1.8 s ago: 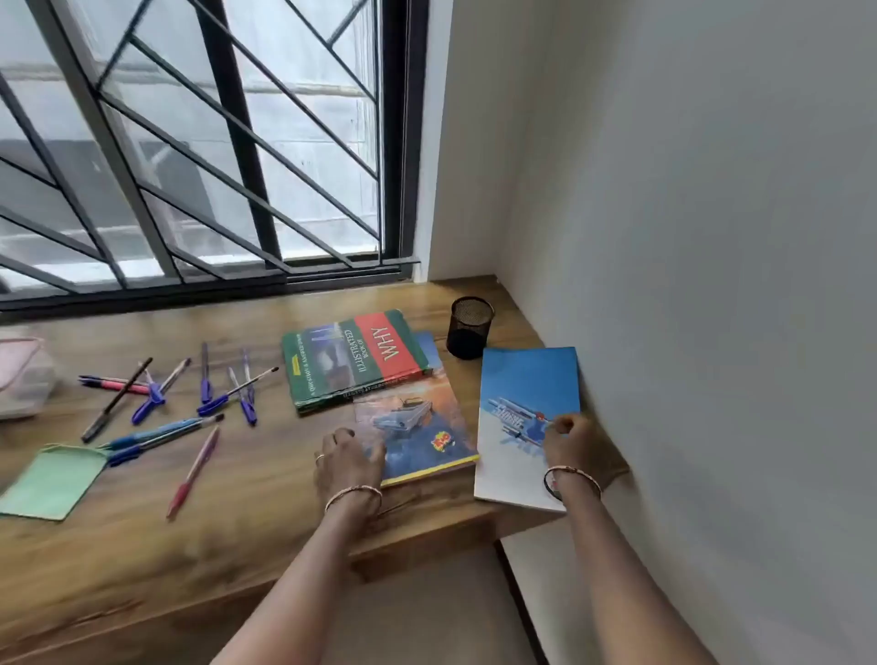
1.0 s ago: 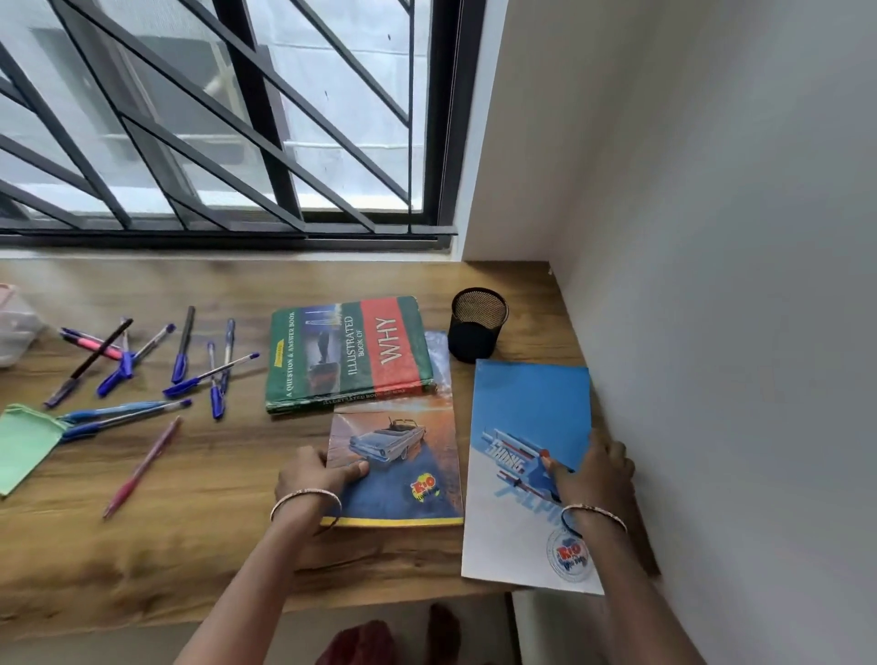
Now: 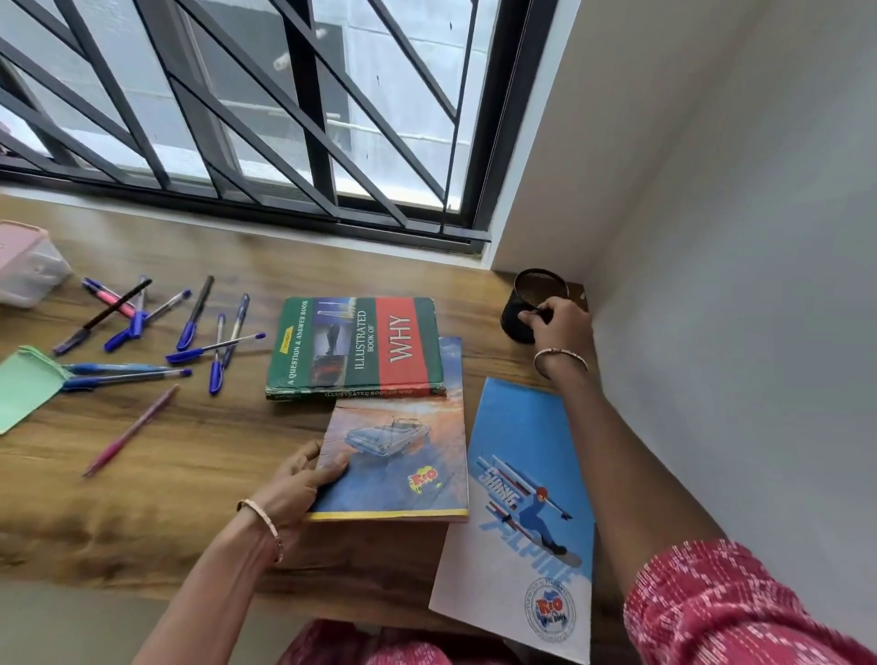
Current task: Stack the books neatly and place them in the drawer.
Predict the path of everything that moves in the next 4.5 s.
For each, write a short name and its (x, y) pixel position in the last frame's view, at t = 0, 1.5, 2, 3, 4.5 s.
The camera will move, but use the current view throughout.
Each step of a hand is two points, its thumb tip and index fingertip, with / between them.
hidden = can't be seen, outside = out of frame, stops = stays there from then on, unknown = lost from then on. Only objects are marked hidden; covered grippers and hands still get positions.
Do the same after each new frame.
notebook with car cover: (395, 436) (427, 503) (518, 457) (513, 464) (513, 464)
green and red WHY book: (356, 346) (356, 346) (357, 350) (353, 348) (532, 473)
left hand: (351, 462)/(357, 449) (338, 461)/(345, 481) (331, 391)/(329, 394) (292, 372)/(289, 385) (488, 400)/(492, 390)
right hand: (522, 315)/(535, 314) (476, 500)/(473, 480) (558, 497)/(556, 477) (406, 361)/(426, 365) (561, 544)/(572, 532)

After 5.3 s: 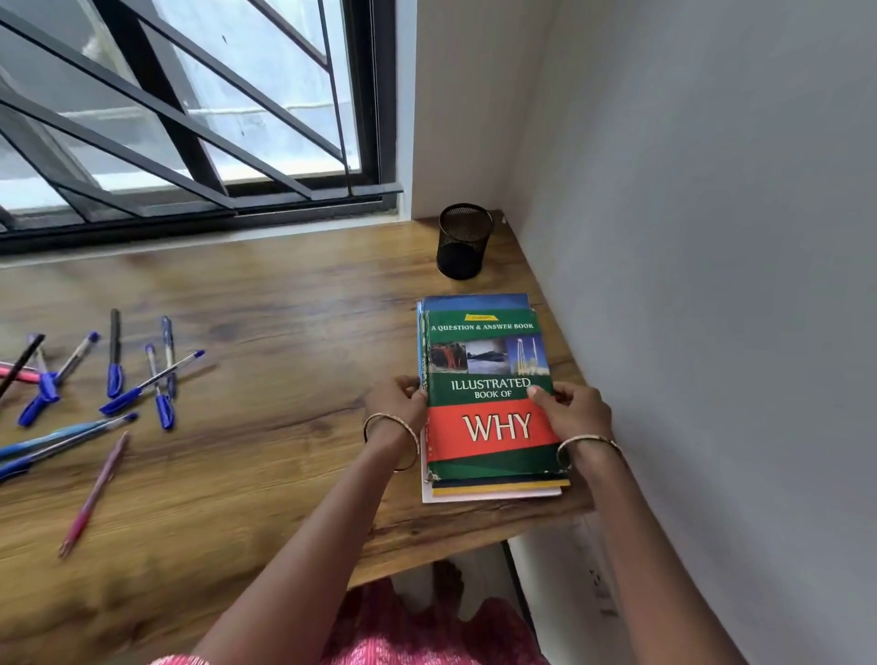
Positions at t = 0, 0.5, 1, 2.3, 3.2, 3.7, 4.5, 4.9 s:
blue and white skier notebook: (486, 495) (489, 493) (491, 492) (491, 492) (491, 492) (484, 492) (486, 495) (492, 605)
notebook with car cover: (496, 484) (489, 482) (489, 482) (489, 482) (489, 482) (484, 485) (485, 483) (492, 590)
green and red WHY book: (489, 392) (483, 390) (481, 392) (481, 392) (481, 392) (481, 397) (480, 394) (487, 467)
wooden drawer: hidden hidden hidden (377, 613) outside stops
left hand: (425, 392)/(423, 381) (414, 396)/(422, 386) (375, 525)/(387, 548) outside outside (429, 439)/(417, 444) (451, 401)/(447, 419) (445, 494)/(436, 479)
right hand: (528, 390)/(535, 392) (521, 400)/(530, 391) (496, 552)/(493, 570) (473, 609)/(449, 617) outside (534, 430)/(542, 431) (515, 404)/(517, 418) (541, 497)/(526, 489)

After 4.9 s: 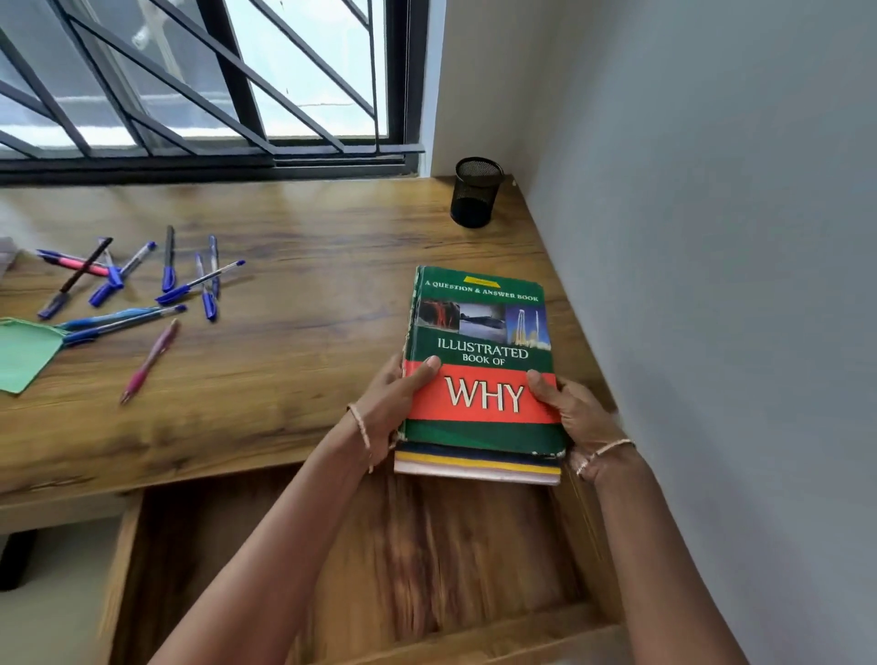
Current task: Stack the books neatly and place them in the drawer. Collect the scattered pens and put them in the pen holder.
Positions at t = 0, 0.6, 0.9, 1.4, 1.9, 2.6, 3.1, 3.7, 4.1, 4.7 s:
blue and white skier notebook: (477, 473) outside outside (504, 592) (495, 586) (512, 588) (512, 588) (512, 588) hidden hidden
notebook with car cover: (478, 459) outside (524, 650) (502, 581) (495, 575) (510, 576) (510, 576) (510, 576) hidden hidden
green and red WHY book: (481, 359) (526, 641) (503, 557) (488, 501) (497, 494) (486, 504) (486, 504) (486, 504) hidden hidden
wooden drawer: (370, 569) (370, 569) (370, 569) (370, 569) (370, 569) (370, 569) (373, 562) (367, 505) (373, 467) (372, 464)
left hand: (443, 364)/(437, 364) outside/(472, 641) (462, 582)/(463, 565) (463, 512)/(457, 507) (470, 495)/(446, 497) (416, 568)/(417, 571) outside (328, 595)/(315, 574) (329, 492)/(329, 479) (322, 436)/(337, 454)
right hand: (525, 378)/(514, 383) (589, 659)/(569, 659) (555, 570)/(545, 583) (526, 507)/(536, 500) (538, 529)/(545, 498) (581, 614)/(574, 653) outside (432, 564)/(438, 549) (420, 474)/(426, 461) (400, 410)/(398, 428)

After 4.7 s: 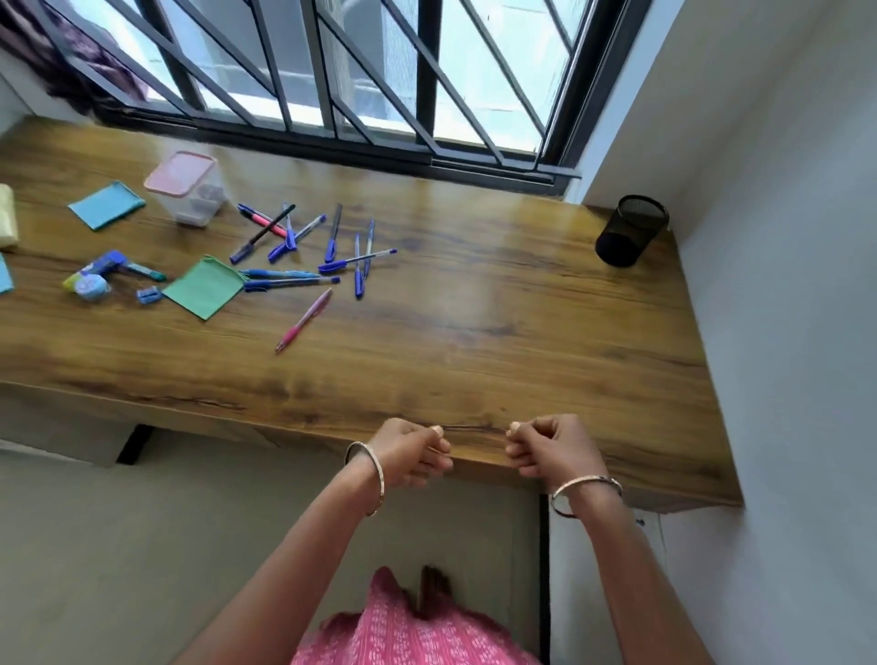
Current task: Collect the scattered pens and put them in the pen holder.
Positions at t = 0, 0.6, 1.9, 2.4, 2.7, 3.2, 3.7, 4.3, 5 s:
black mesh pen holder: (630, 230) (630, 230) (516, 280) (505, 295) stops
pink pen: (303, 321) (303, 321) (303, 321) (303, 321) (303, 321) (316, 299) (339, 255) (512, 245) (505, 287)
clear pen with blue cap: (356, 259) (356, 259) (356, 259) (356, 259) (356, 259) (351, 257) (390, 204) (531, 262) (516, 270)
left hand: (440, 429)/(449, 450) (551, 262)/(551, 257) (499, 287)/(500, 254) (459, 300)/(456, 283) (340, 296)/(338, 292) (312, 298)/(301, 296) (338, 236)/(353, 237) (514, 250)/(516, 247) (458, 250)/(447, 246)
right hand: (517, 427)/(510, 444) (614, 259)/(641, 243) (501, 301)/(535, 278) (523, 331)/(544, 293) (463, 285)/(457, 275) (362, 252)/(356, 250) (390, 217)/(391, 214) (523, 263)/(532, 265) (512, 242)/(520, 239)

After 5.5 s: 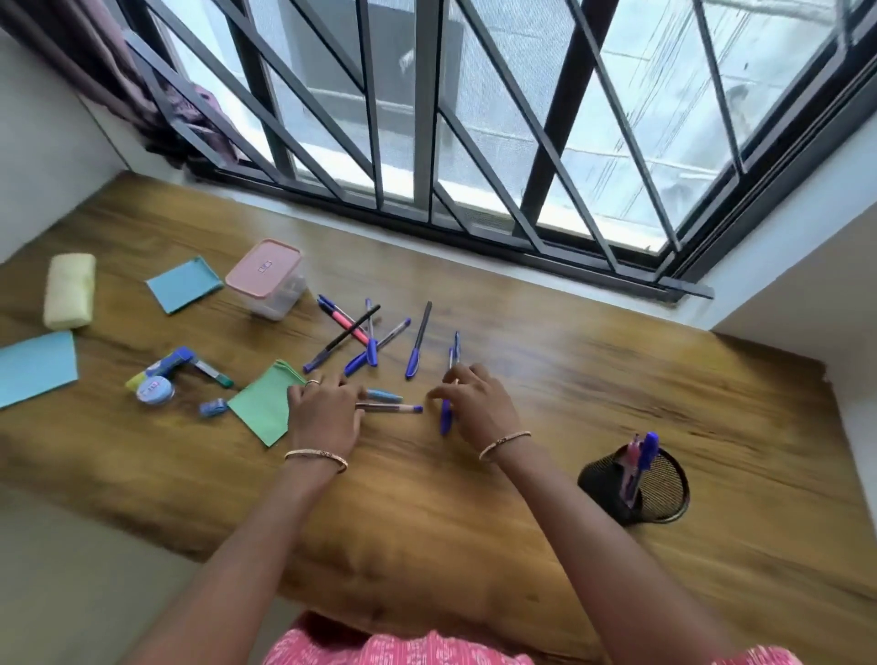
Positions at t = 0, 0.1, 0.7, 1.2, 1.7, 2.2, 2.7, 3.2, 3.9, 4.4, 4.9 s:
clear pen with blue cap: (448, 398) (447, 396) (523, 344) (701, 458) (648, 466) (648, 466) (648, 466) hidden hidden hidden hidden
slim grey and blue pen: (456, 354) (456, 354) (456, 354) (456, 354) (456, 354) (560, 354) (548, 365) (598, 370) (647, 471) hidden hidden
dark pen with blue cap: (418, 340) (418, 340) (418, 340) (418, 340) (418, 340) (417, 342) (425, 357) (538, 334) (631, 459) hidden hidden
ballpoint with medium-blue cap: (377, 407) (375, 408) (426, 372) (663, 454) (673, 489) stops
left hand: (364, 406)/(364, 388) (362, 408)/(359, 395) (421, 368)/(439, 364) (664, 459)/(660, 455) (616, 434)/(612, 428) (404, 344)/(429, 338) (418, 345)/(418, 350) (536, 329)/(537, 320) (638, 466)/(629, 446) (455, 374)/(451, 375) (320, 361)/(324, 354)
right hand: (456, 405)/(431, 395) (452, 402)/(431, 396) (516, 345)/(523, 337) (710, 452)/(732, 454) (679, 429)/(688, 424) (538, 377)/(554, 365) (546, 378)/(556, 369) (590, 367)/(609, 353) (655, 458)/(668, 441) (540, 379)/(534, 367) (373, 397)/(371, 381)

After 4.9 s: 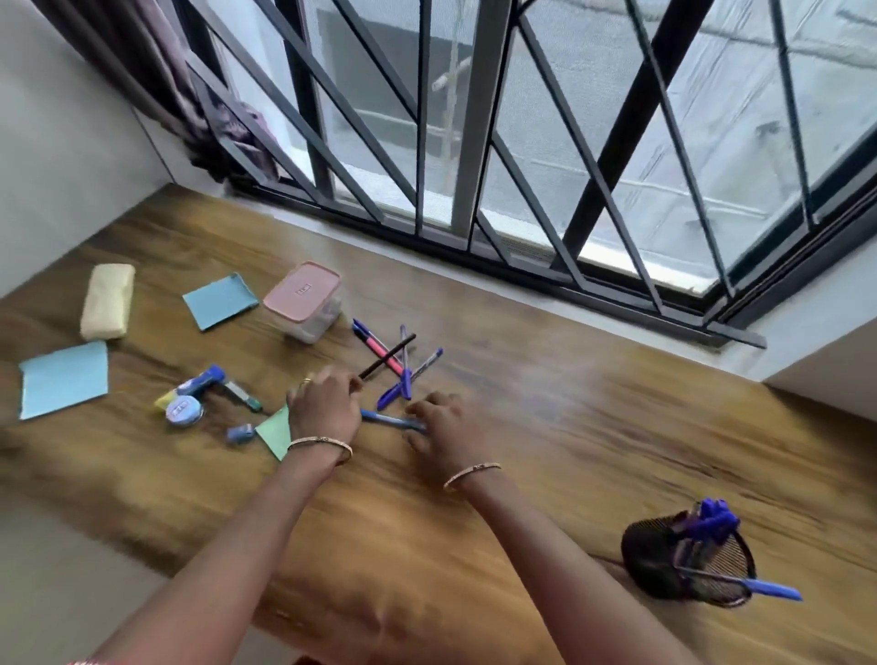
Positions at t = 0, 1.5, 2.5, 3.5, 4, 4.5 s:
light blue pen: (401, 421) (821, 536) hidden hidden (756, 546) hidden
black pen: (377, 365) (700, 491) hidden hidden hidden hidden
clear pen with blue cap: (406, 365) (406, 365) (408, 358) (509, 373) (710, 518) (698, 523)
clear pen with blue cap: (411, 378) (411, 378) (427, 363) (629, 401) (812, 533) (724, 548)
left hand: (353, 391)/(357, 383) (721, 510)/(712, 493) (435, 378)/(400, 373) (518, 360)/(514, 349) (739, 523)/(737, 504) (665, 495)/(662, 481)
right hand: (407, 434)/(405, 416) (770, 531)/(786, 529) (450, 384)/(442, 358) (617, 431)/(631, 408) (769, 537)/(784, 548) (757, 537)/(765, 543)

